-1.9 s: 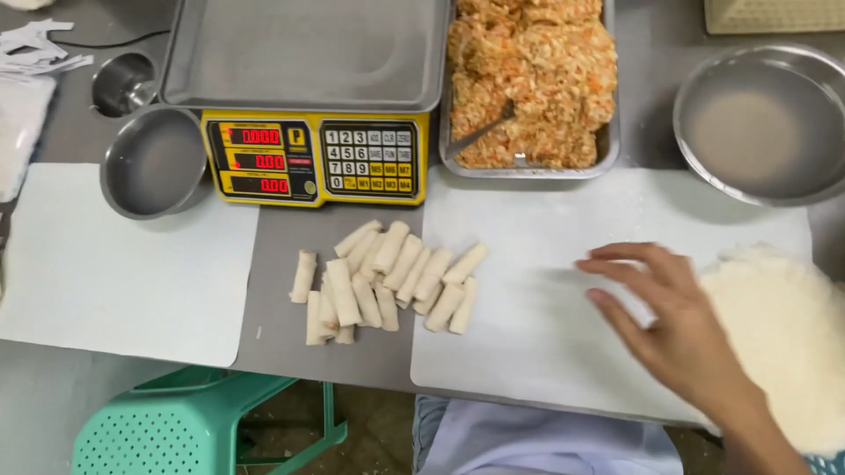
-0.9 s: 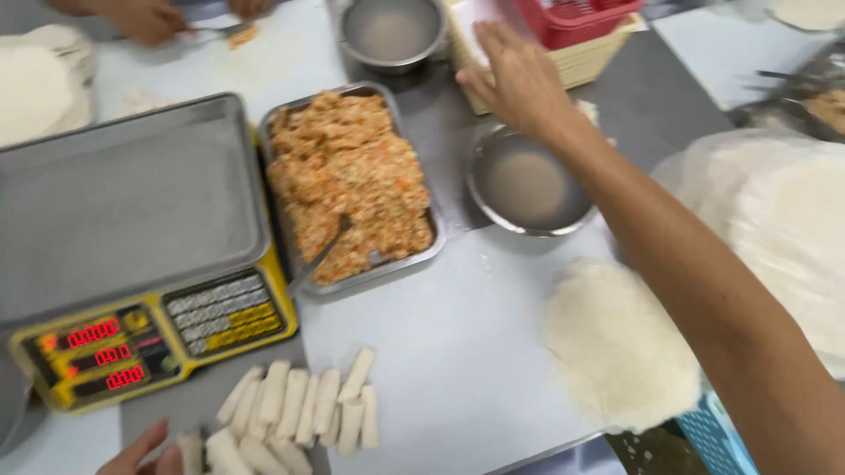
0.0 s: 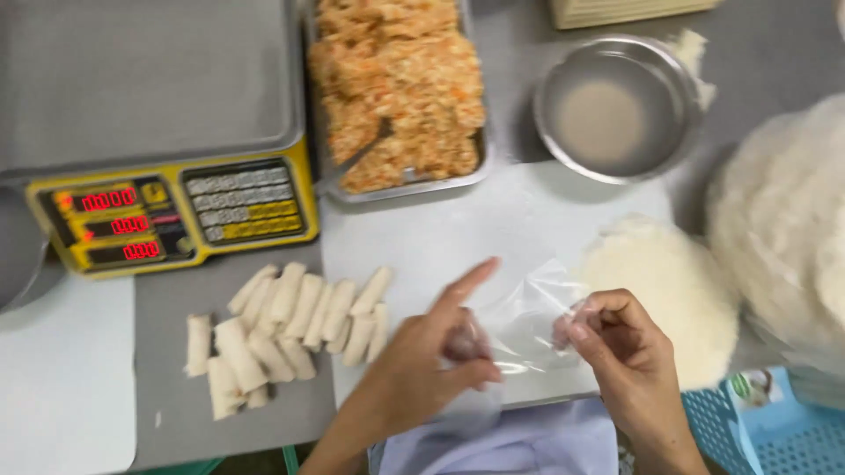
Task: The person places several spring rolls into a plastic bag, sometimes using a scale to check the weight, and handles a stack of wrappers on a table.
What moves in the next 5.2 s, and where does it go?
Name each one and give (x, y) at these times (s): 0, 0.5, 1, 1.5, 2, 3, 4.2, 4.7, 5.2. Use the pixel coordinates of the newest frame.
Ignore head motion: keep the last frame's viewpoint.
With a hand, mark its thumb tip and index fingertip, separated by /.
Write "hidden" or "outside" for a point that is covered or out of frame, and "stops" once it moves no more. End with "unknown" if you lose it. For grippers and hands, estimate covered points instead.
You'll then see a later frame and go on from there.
clear plastic bag: (522, 330) (523, 340) (535, 304) (540, 323) (485, 346) (470, 339) (483, 337) stops
bunch of three spring rolls: hidden hidden hidden hidden hidden hidden (398, 281) (476, 321) (493, 338)
left hand: (510, 384)/(506, 261) (492, 351)/(502, 275) (570, 353)/(552, 309) (537, 363)/(548, 338) (532, 298)/(521, 249) (274, 356)/(196, 330) (241, 323)/(205, 290) (329, 332)/(323, 293) (469, 350)/(471, 314)
right hand: (577, 321)/(575, 323) (601, 335)/(574, 328) (574, 355)/(580, 353) (570, 374)/(566, 374) (434, 460)/(445, 450) (532, 268)/(521, 262) (405, 260)/(376, 257) (491, 321)/(469, 289) (518, 353)/(517, 314)

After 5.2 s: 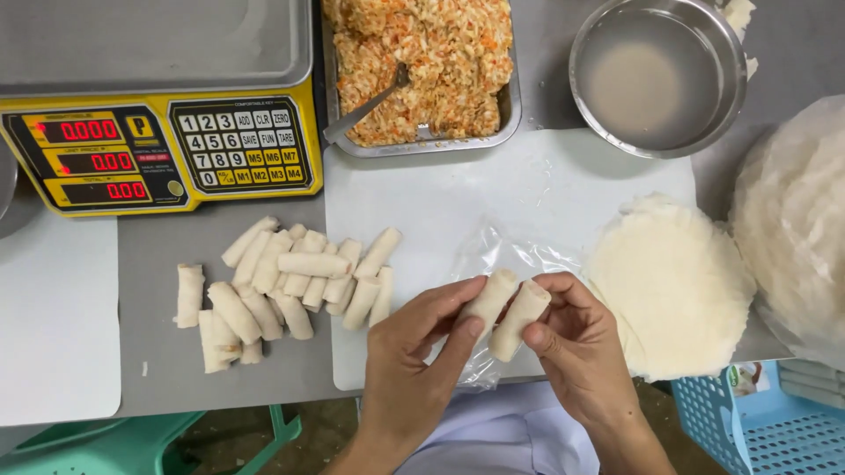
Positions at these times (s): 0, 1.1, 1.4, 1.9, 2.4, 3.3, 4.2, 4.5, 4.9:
bunch of three spring rolls: (504, 311) (570, 298) (575, 308) (546, 320) (572, 322) (606, 270) (642, 75) (676, 26) (661, 24)
left hand: (481, 322)/(485, 284) (305, 279)/(330, 244) (285, 289)/(314, 275) (534, 316)/(525, 280) (533, 313)/(552, 267) (603, 291)/(617, 215) (653, 88)/(646, 59) (631, 29)/(681, 33) (624, 48)/(676, 43)
right hand: (528, 329)/(529, 289) (617, 265)/(580, 265) (629, 271)/(578, 269) (548, 318)/(533, 259) (580, 324)/(558, 252) (798, 317)/(781, 252) (655, 273)/(689, 234) (659, 277)/(691, 238) (664, 279)/(687, 249)

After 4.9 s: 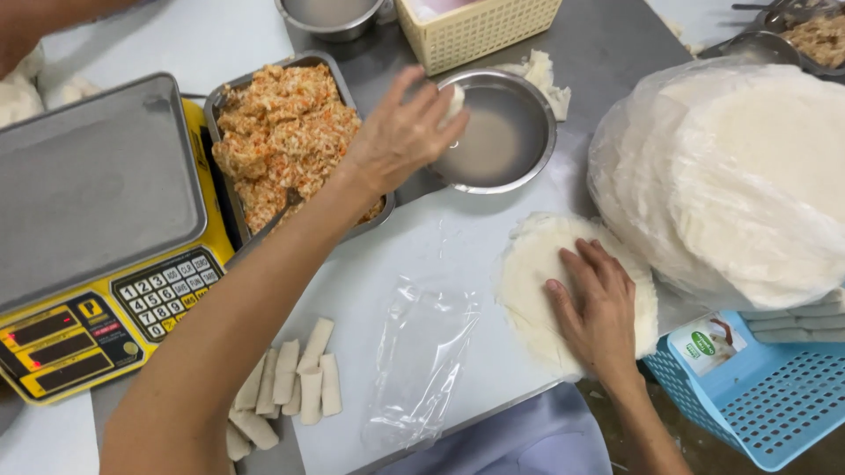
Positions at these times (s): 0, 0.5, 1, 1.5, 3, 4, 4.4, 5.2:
clear plastic bag: (425, 363) (425, 363) (431, 344) (448, 320) (422, 266) (388, 351) (432, 368) (432, 369)
bunch of three spring rolls: (449, 106) (316, 432) (364, 442) (408, 370) (437, 297) (401, 295) (451, 330) (460, 325)
left hand: (435, 127)/(464, 115) (292, 462)/(301, 382) (377, 469)/(361, 421) (424, 398)/(399, 363) (426, 332)/(422, 271) (404, 319)/(358, 272) (455, 347)/(437, 307) (436, 380)/(424, 300)
right hand: (552, 284)/(563, 252) outside/(413, 446) (406, 430)/(400, 418) (395, 399)/(397, 399) (432, 389)/(436, 380) (398, 450)/(411, 454) (428, 453)/(432, 460) (478, 289)/(465, 289)

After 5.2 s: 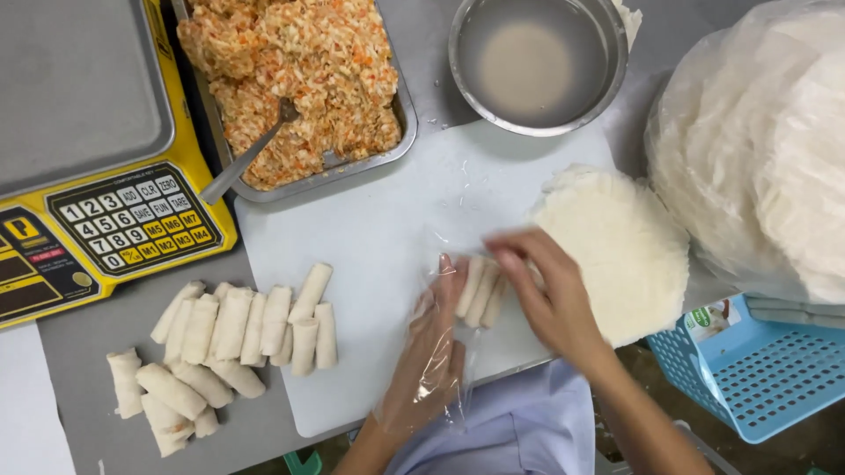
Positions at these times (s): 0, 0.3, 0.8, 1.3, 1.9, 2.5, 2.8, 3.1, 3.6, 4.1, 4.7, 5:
bunch of three spring rolls: hidden hidden hidden hidden (369, 282) (348, 299) (419, 302) (440, 300) (451, 300) (508, 297) (523, 301) (515, 304)
left hand: (445, 347)/(444, 261) (458, 340)/(440, 260) (373, 411)/(380, 362) (139, 390)/(100, 367) (233, 361)/(252, 305) (299, 327)/(287, 285) (403, 334)/(390, 279) (420, 324)/(406, 277) (475, 355)/(435, 274) (356, 282)/(360, 239) (411, 274)/(412, 242) (487, 295)/(487, 259)
right hand: (511, 255)/(492, 252) (437, 237)/(445, 239) (437, 222)/(449, 226) (304, 293)/(277, 298) (378, 290)/(363, 268) (383, 302)/(354, 277) (444, 310)/(419, 270) (472, 301)/(457, 287) (459, 306)/(472, 301) (547, 253)/(509, 256) (522, 277)/(503, 250) (516, 294)/(497, 252)

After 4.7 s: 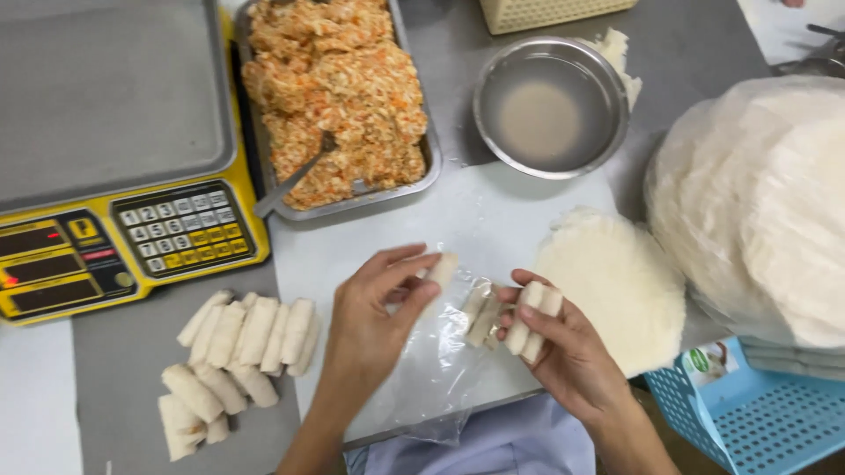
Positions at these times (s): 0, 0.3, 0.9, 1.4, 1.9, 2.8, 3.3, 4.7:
clear plastic bag: (449, 350) (449, 350) (449, 350) (449, 350) (449, 350) (449, 350) (449, 350) (446, 324)
bunch of three spring rolls: (532, 321) (525, 322) (546, 295) (557, 296) (534, 119) (553, 76) (539, 89) (426, 373)
left hand: (433, 287)/(435, 258) (501, 311)/(502, 278) (543, 335)/(528, 279) (554, 314)/(558, 244) (554, 111)/(542, 93) (527, 100)/(571, 69) (523, 87)/(553, 96) (427, 386)/(408, 395)
right hand: (533, 298)/(516, 273) (528, 312)/(510, 274) (532, 307)/(526, 265) (615, 287)/(582, 251) (582, 289)/(609, 247) (565, 337)/(596, 286) (534, 391)/(557, 343) (488, 339)/(480, 327)

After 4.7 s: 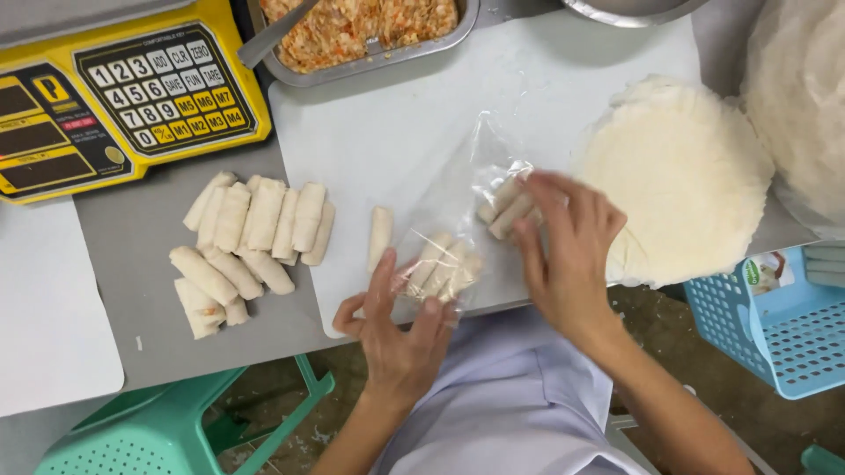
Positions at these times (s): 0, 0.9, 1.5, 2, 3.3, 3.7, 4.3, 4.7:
clear plastic bag: (469, 218) (497, 242) (497, 240) (497, 241) (473, 230) (460, 229) (462, 227) (436, 240)
bunch of three spring rolls: (510, 206) (539, 231) (545, 215) (544, 209) (504, 221) (496, 214) (490, 203) (478, 209)
bunch of three spring rolls: (444, 268) (492, 233) (480, 243) (477, 242) (467, 191) (459, 185) (454, 184) (443, 190)
left hand: (445, 281)/(423, 289) (505, 277)/(509, 252) (426, 283)/(426, 262) (425, 306)/(432, 288) (465, 295)/(432, 221) (438, 303)/(412, 228) (462, 300)/(428, 222) (379, 370)/(400, 334)
right hand: (518, 230)/(510, 216) (542, 211)/(532, 196) (456, 317)/(465, 268) (453, 271)/(474, 217) (508, 188)/(500, 164) (519, 187)/(510, 147) (481, 220)/(472, 157) (469, 233)/(443, 166)

